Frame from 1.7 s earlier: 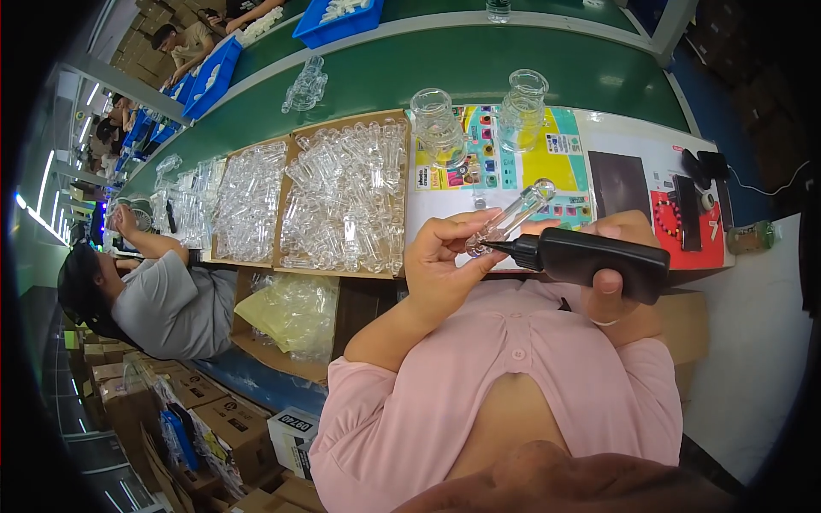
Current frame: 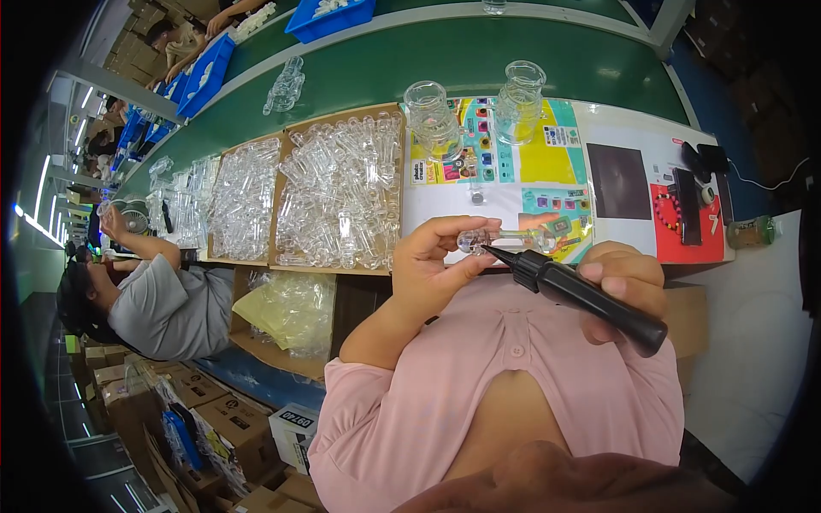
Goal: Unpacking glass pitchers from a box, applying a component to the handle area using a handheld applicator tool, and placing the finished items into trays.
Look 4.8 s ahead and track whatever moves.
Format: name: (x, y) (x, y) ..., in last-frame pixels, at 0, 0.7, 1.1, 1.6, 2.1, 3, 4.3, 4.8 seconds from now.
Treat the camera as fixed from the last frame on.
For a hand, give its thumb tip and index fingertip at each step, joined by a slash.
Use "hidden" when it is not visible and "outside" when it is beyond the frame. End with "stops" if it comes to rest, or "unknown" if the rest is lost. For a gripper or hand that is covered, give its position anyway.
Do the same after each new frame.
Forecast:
black glue bottle: (588, 299) (563, 319) (561, 319) (615, 192) (649, 147) (630, 139) stops
clear glass pitcher body: (520, 103) (520, 103) (520, 103) (520, 103) (520, 103) (520, 103) (541, 190) (567, 307)
clear glass tube handle: (505, 240) (504, 237) (496, 225) (500, 222) (502, 216) (563, 214) (577, 231) hidden
left hand: (488, 260)/(480, 219) (487, 261)/(477, 221) (482, 252)/(473, 219) (494, 244)/(485, 214) (498, 209)/(495, 187) (561, 200)/(557, 197) (544, 264)/(503, 173) (536, 333)/(560, 254)
right hand: (565, 336)/(604, 287) (558, 326)/(581, 314) (555, 328)/(578, 317) (647, 187)/(652, 146) (650, 149)/(648, 139) (586, 215)/(600, 176) (573, 241)/(586, 202) (637, 255)/(561, 216)

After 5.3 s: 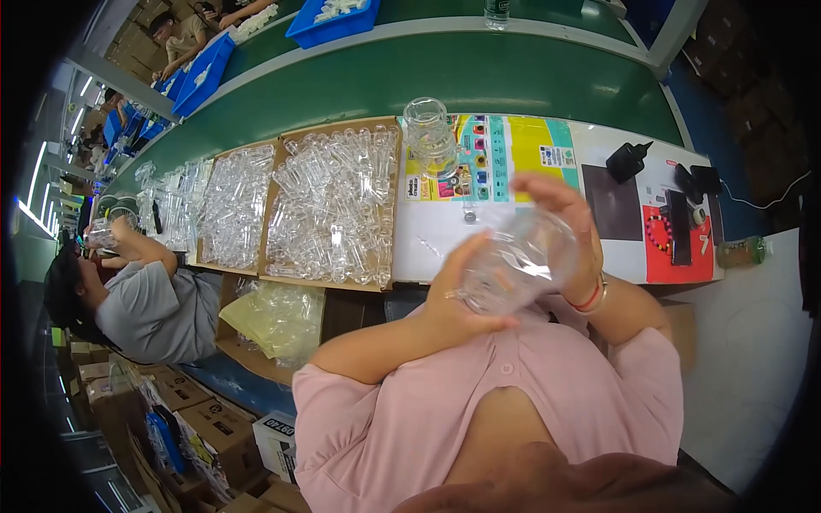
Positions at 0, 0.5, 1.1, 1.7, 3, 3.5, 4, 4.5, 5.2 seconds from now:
clear glass pitcher body: (516, 263) (419, 260) (409, 237) (453, 233) (473, 253) (464, 282) (369, 65) (352, 69) (340, 80)
clear glass tube handle: hidden hidden (411, 286) (436, 278) hidden (399, 254) hidden hidden (319, 96)
clear glass tube handle: (470, 209) (470, 209) (483, 186) (519, 238) (533, 281) (484, 220) (394, 77) (367, 69) (359, 81)
left hand: (515, 328)/(496, 256) (403, 286)/(411, 225) (414, 252)/(392, 217) (465, 263)/(436, 211) (483, 290)/(464, 228) (453, 298)/(463, 291) (373, 70)/(350, 53) (354, 60)/(353, 54) (212, 444)/(271, 455)
right hand: (558, 238)/(522, 196) (465, 303)/(441, 262) (478, 193)/(481, 168) (535, 217)/(497, 210) (540, 190)/(483, 197) (514, 250)/(507, 241) (558, 248)/(557, 232) stops

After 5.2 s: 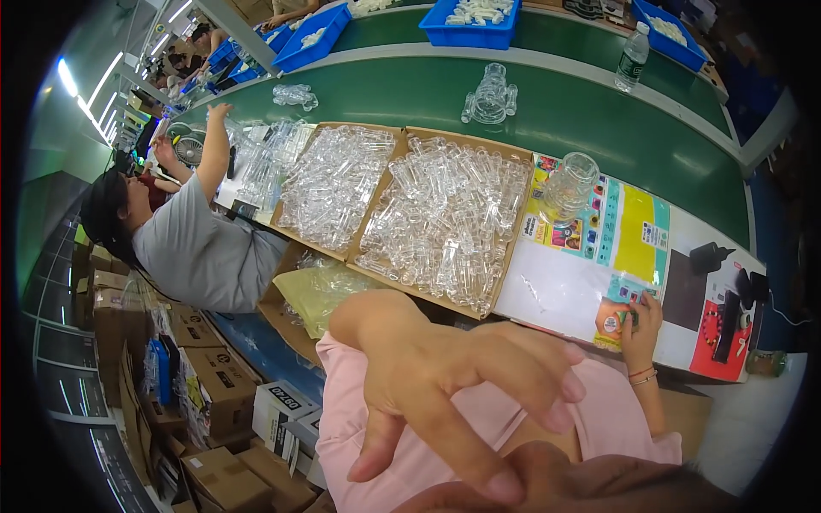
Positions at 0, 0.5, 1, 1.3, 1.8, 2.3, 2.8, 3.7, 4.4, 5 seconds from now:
black glue bottle: (707, 258) (707, 258) (707, 258) (703, 257) (707, 295) (694, 314) (716, 316) (681, 365) (683, 357) (675, 401)
clear glass tube handle: hidden hidden (354, 114) (450, 183) (585, 282) (582, 285) (620, 322) (624, 314) (618, 319) (610, 325)
left hand: (359, 479)/(476, 495) (369, 126)/(357, 110) (347, 123)/(343, 123) (442, 193)/(434, 165) (584, 257)/(587, 230) (574, 293)/(575, 274) (602, 326)/(611, 306) (599, 338)/(605, 311) (593, 343)/(603, 317) (594, 337)/(608, 311)
right hand: (633, 318)/(634, 306) (635, 318)/(638, 307) (671, 313)/(691, 301) (695, 265)/(718, 263) (693, 304)/(707, 287) (689, 330)/(706, 309) (737, 318)/(732, 292) (676, 386)/(691, 336) (689, 361)/(696, 328) (654, 417)/(685, 383)

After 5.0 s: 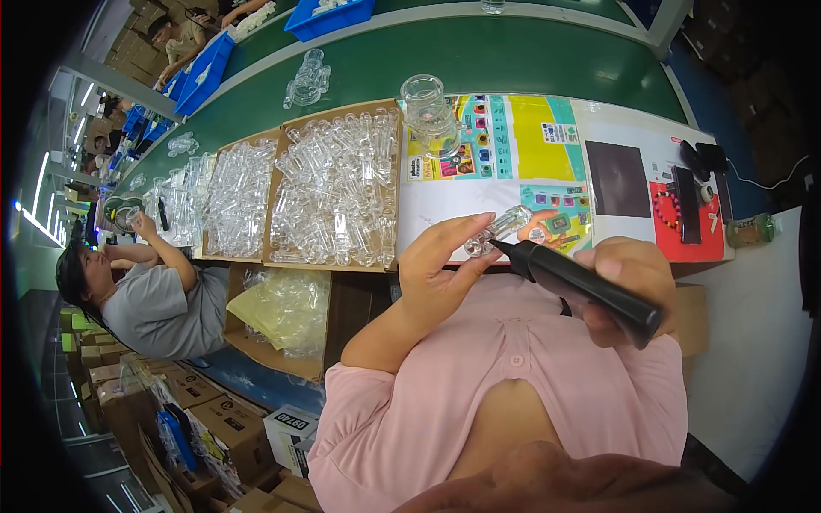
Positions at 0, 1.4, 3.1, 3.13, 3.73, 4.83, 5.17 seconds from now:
black glue bottle: (584, 290) (584, 301) (603, 168) (604, 168) (604, 178) (613, 242) (602, 271)
clear glass tube handle: (498, 231) (499, 237) (485, 164) (486, 161) (482, 168) stops
clear glass tube handle: hidden hidden hidden hidden (346, 159) (510, 226) (511, 221)
left hand: (490, 251)/(485, 215) (487, 259)/(466, 222) (491, 174)/(484, 150) (491, 177)/(482, 152) (362, 163)/(343, 155) (497, 253)/(484, 220) (499, 257)/(478, 225)
right hand: (581, 321)/(604, 264) (574, 345)/(603, 301) (625, 158)/(609, 155) (626, 159)/(611, 156) (627, 167)/(612, 165) (638, 249)/(623, 203) (609, 296)/(623, 234)

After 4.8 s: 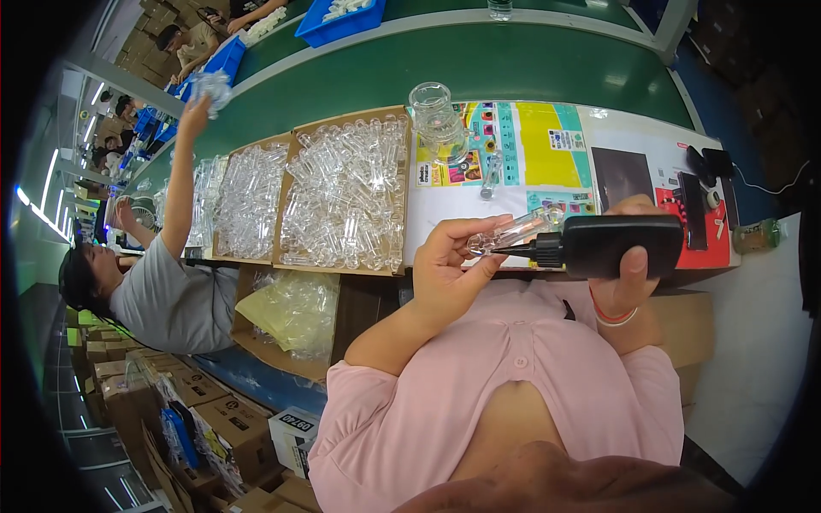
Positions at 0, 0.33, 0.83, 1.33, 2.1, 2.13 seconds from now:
black glue bottle: (612, 246) (600, 273) (603, 264) (604, 259) (599, 309) (599, 309)
clear glass tube handle: (514, 231) (516, 226) (518, 225) (512, 227) (497, 246) (498, 247)
left hand: (501, 258)/(489, 225) (503, 261)/(483, 230) (502, 264)/(484, 234) (493, 257)/(492, 231) (502, 273)/(494, 222) (502, 274)/(494, 223)
right hand: (639, 253)/(624, 208) (609, 300)/(624, 238) (613, 302)/(620, 228) (612, 283)/(618, 219) (584, 348)/(624, 302) (590, 350)/(624, 302)

